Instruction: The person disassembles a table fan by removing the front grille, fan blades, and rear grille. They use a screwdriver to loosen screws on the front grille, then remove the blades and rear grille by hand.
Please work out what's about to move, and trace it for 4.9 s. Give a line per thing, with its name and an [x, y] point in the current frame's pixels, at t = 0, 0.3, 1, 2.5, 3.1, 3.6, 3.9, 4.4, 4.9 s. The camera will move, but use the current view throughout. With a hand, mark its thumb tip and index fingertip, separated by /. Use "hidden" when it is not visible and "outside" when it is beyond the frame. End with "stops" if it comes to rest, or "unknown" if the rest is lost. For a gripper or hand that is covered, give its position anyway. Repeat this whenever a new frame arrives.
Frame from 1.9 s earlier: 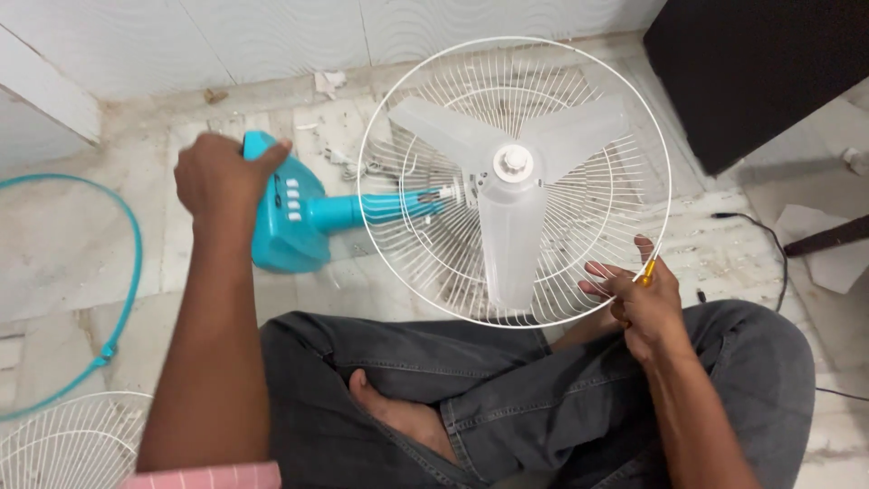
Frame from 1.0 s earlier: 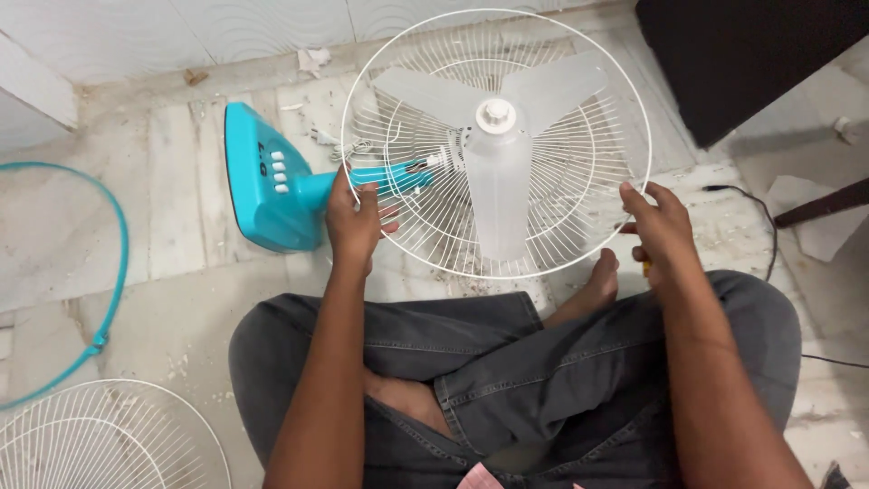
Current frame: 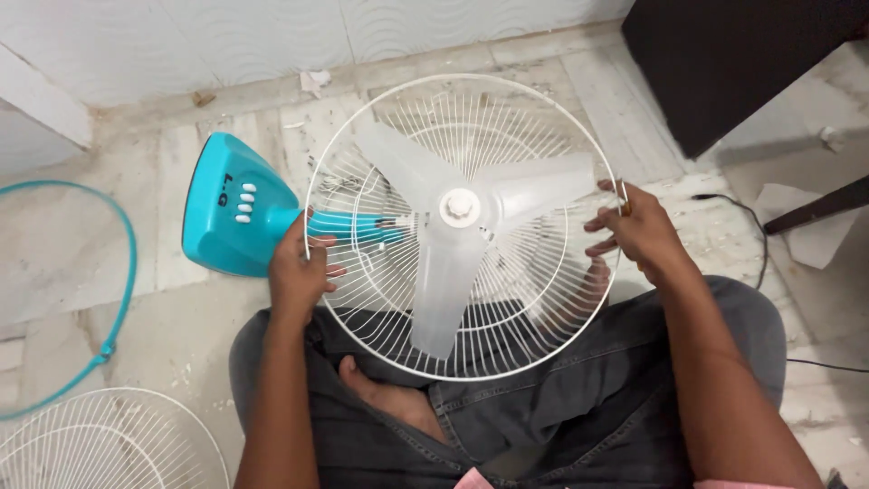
teal table fan with white rear grille: [377, 227] [366, 235] [348, 234] stops
yellow screwdriver: [623, 204] [618, 220] hidden [430, 231] [430, 221] [442, 237] [441, 236] [434, 214] [506, 199]
white blade cap: [460, 206] [460, 206] [460, 206] [443, 218] [444, 221] [445, 224] [447, 220] [449, 212] [452, 204]
translucent three-blade fan propeller: [459, 228] [459, 228] [459, 228] [443, 247] [447, 249] [439, 249] [436, 246] [432, 243] [468, 238]
left hand: [319, 247]/[307, 211] [311, 254]/[295, 218] [465, 264]/[441, 201] [456, 255]/[426, 184] [472, 266]/[403, 176] [469, 273]/[411, 181] [468, 272]/[410, 179] [469, 262]/[414, 186] [475, 232]/[441, 206]
right hand: [600, 211]/[597, 187] [591, 224]/[593, 202] [465, 234]/[482, 200] [444, 234]/[445, 210] [422, 223]/[477, 228] [438, 244]/[474, 211] [432, 235]/[481, 217] [429, 212]/[469, 229] [498, 201]/[494, 173]

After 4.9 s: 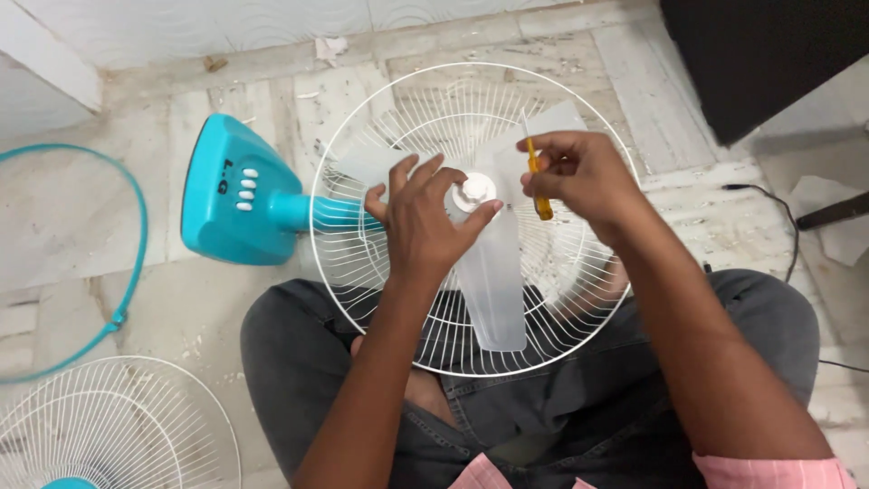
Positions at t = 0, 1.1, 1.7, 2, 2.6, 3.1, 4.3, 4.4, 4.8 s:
yellow screwdriver: [536, 179] [612, 184] stops
translucent three-blade fan propeller: [489, 220] [498, 169] [505, 168] [489, 202] [466, 220] [455, 221] [456, 227] [453, 225] [462, 218]
left hand: [498, 213]/[463, 185] [488, 185]/[460, 169] [498, 192]/[463, 173] [502, 225]/[458, 156] [494, 232]/[443, 136] [497, 231]/[436, 141] [489, 242]/[447, 174] [488, 241]/[443, 176] [490, 233]/[448, 178]
right hand: [525, 182]/[521, 152] [612, 178]/[622, 170] [654, 79]/[659, 79] [495, 168]/[496, 143] [465, 210]/[460, 178] [455, 199]/[466, 179] [457, 219]/[471, 170] [459, 226]/[465, 172] [476, 225]/[476, 174]

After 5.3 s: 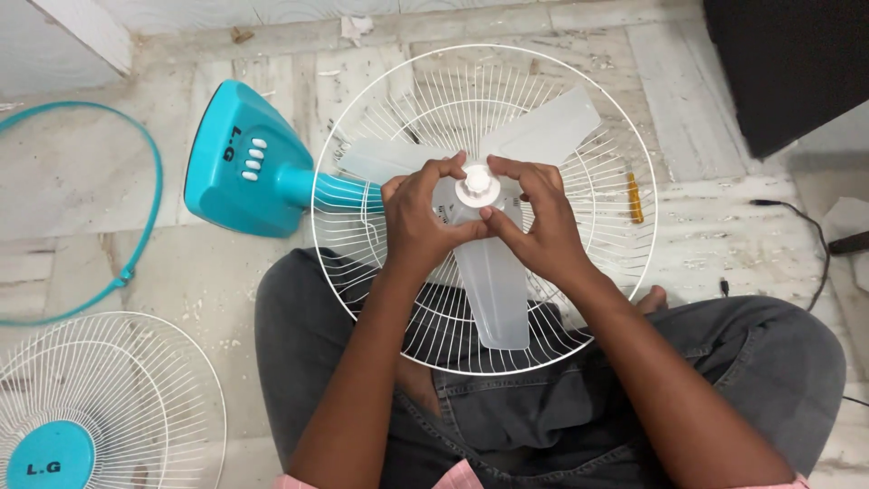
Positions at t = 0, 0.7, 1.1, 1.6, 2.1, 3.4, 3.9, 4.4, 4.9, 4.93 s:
white blade cap: [477, 183] [478, 183] [478, 182] [477, 188] [477, 187] [477, 185] [474, 187] [478, 190] [453, 187] [440, 185]
left hand: [502, 228]/[460, 169] [501, 231]/[463, 163] [499, 230]/[464, 166] [500, 236]/[461, 162] [502, 237]/[462, 163] [501, 235]/[462, 163] [500, 236]/[463, 165] [490, 220]/[473, 171] [465, 214]/[441, 167] [452, 214]/[423, 165]

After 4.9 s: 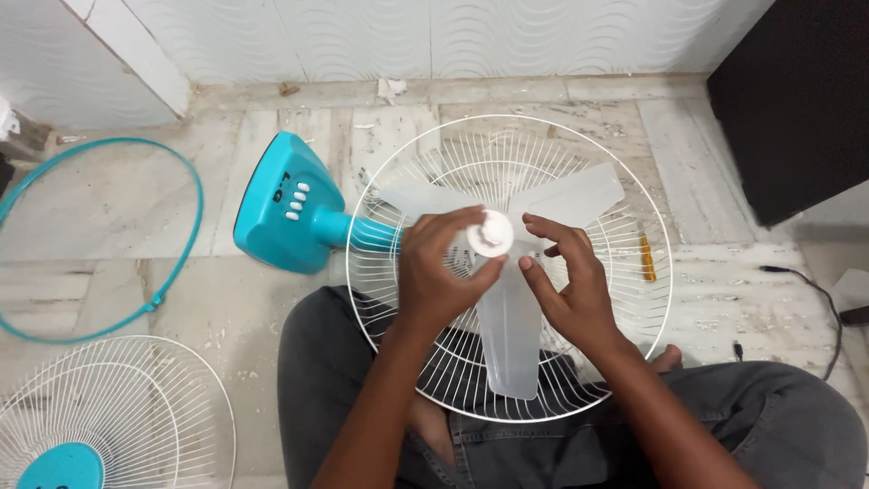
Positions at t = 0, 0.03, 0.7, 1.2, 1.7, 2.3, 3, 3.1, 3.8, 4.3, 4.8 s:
white blade cap: [490, 232] [479, 230] [203, 255] [224, 281] stops
translucent three-blade fan propeller: [511, 255] [511, 255] [511, 255] [511, 255] [511, 255] [512, 235] [513, 227] [515, 215] [402, 187] [116, 163] [65, 237]
left hand: [499, 258]/[480, 213] [487, 257]/[464, 211] [228, 252]/[188, 250] [239, 289]/[212, 279] [222, 254]/[207, 251] [392, 215]/[364, 206] [448, 228]/[406, 212] [444, 223]/[408, 209] [412, 214]/[398, 175] [227, 238]/[152, 197] [124, 259]/[64, 258]
right hand: [522, 259]/[528, 224] [519, 261]/[525, 225] [457, 280]/[457, 248] [479, 281]/[476, 253] [510, 260]/[510, 239] [551, 242]/[561, 245] [560, 241]/[543, 229] [563, 237]/[547, 221] [486, 214]/[460, 204] [262, 225]/[258, 194] [201, 296]/[205, 264]

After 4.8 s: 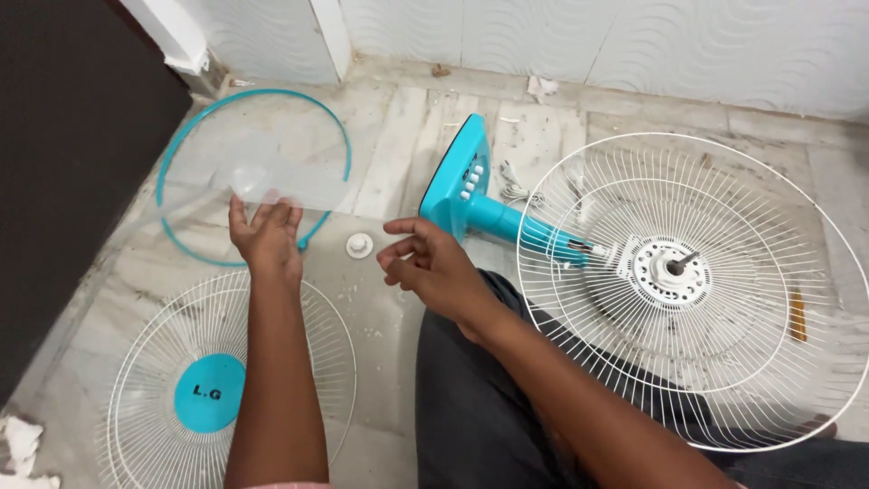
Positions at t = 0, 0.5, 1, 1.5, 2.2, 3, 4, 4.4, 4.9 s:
translucent three-blade fan propeller: [248, 177] [242, 197] [248, 193] [248, 193] [248, 193] hidden hidden hidden hidden
left hand: [287, 207]/[237, 194] [290, 213]/[256, 223] [424, 172]/[403, 149] [640, 251]/[638, 228] [658, 312]/[671, 259] [653, 312]/[668, 265] [652, 306]/[656, 270] [647, 302]/[654, 276] [647, 303]/[644, 293]
right hand: [387, 262]/[386, 233] [447, 266]/[438, 237] [575, 252]/[570, 226] [687, 302]/[690, 283] [681, 314]/[701, 277] [693, 295]/[682, 267] [664, 309]/[686, 274] [665, 313]/[680, 275] [693, 293]/[709, 225]

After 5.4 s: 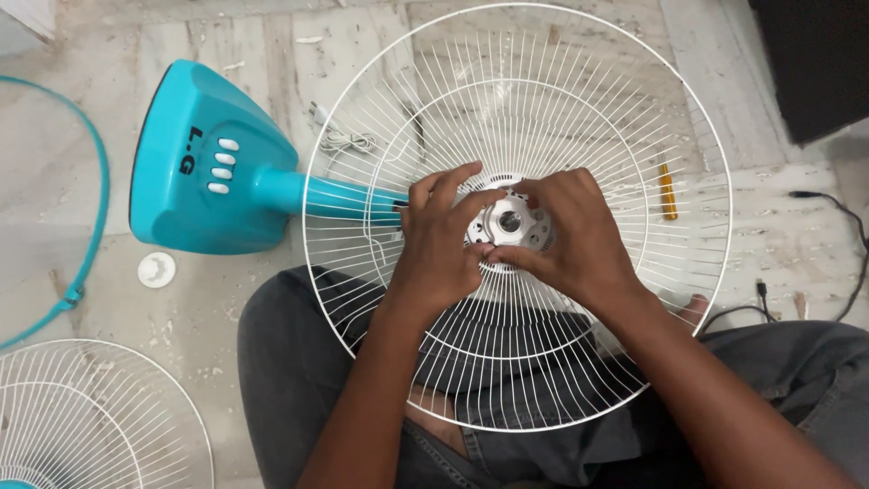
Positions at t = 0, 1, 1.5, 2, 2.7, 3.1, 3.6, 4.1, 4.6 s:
left hand: [485, 252]/[503, 200] [500, 247]/[483, 225] [493, 250]/[500, 199] [476, 247]/[507, 198] [477, 255]/[477, 239] [478, 227]/[490, 198] [482, 230]/[507, 199] [489, 233]/[483, 231] [480, 234]/[505, 189]
right hand: [492, 266]/[516, 192] [535, 235]/[526, 159] [516, 250]/[520, 184] [484, 256]/[518, 204] [531, 244]/[510, 174] [545, 229]/[527, 164] [503, 256]/[527, 184] [540, 234]/[525, 186] [537, 227]/[532, 180]

